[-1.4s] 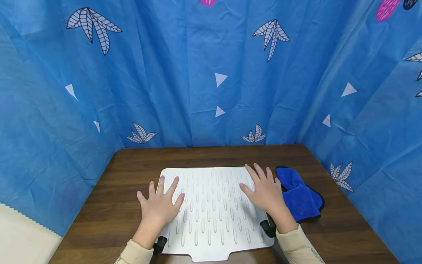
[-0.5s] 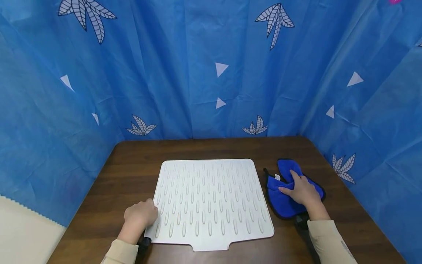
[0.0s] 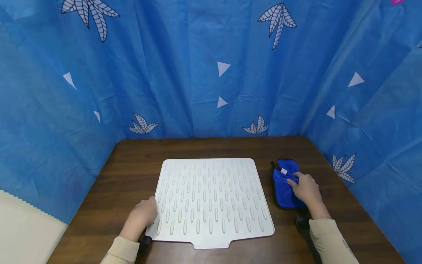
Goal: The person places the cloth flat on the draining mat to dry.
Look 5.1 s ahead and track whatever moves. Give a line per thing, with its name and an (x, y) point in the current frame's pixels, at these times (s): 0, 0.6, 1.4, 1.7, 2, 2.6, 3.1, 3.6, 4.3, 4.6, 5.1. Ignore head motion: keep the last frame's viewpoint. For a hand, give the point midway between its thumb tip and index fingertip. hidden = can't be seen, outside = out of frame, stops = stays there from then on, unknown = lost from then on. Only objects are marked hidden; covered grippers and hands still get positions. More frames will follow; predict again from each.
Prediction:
blue cloth with black trim: (290, 185) (263, 157) (218, 193) (220, 192) (220, 192) (221, 191) (221, 192) (217, 188) (208, 177) stops
right hand: (294, 179) (270, 154) (215, 166) (226, 156) (234, 156) (218, 169) (220, 173) (231, 166) (230, 165) (235, 183) (233, 190)

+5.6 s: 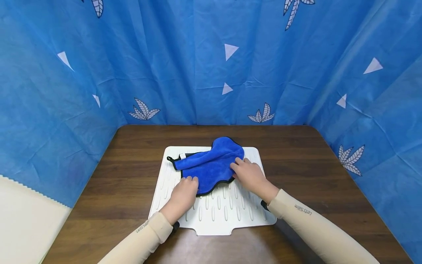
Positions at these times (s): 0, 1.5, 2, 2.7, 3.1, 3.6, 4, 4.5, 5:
blue cloth with black trim: (210, 166) (213, 177) (213, 178) (212, 178) (213, 179) (217, 181) (216, 181) stops
left hand: (195, 189) (178, 198) (178, 197) (178, 197) (180, 198) (190, 191) (194, 191) (189, 185) (184, 169)
right hand: (232, 173) (235, 191) (234, 191) (231, 196) (246, 201) (241, 191) (233, 190) (231, 174) (225, 162)

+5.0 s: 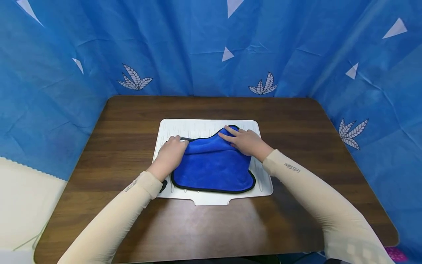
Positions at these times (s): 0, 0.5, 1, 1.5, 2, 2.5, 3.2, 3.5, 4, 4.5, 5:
left hand: (182, 147) (186, 137) (191, 126) (187, 148) (183, 171) (182, 170) (184, 180) (184, 155) (190, 128) (183, 127) (189, 151)
right hand: (225, 140) (227, 137) (235, 129) (236, 147) (239, 175) (240, 178) (249, 182) (246, 161) (235, 133) (229, 130) (229, 155)

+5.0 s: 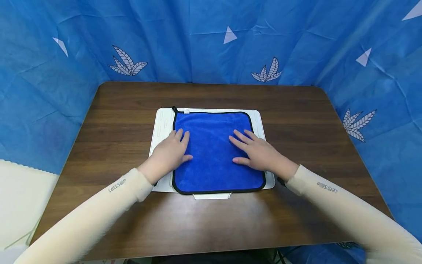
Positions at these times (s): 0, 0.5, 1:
left hand: (189, 145) (189, 174) (183, 134)
right hand: (231, 149) (235, 178) (234, 136)

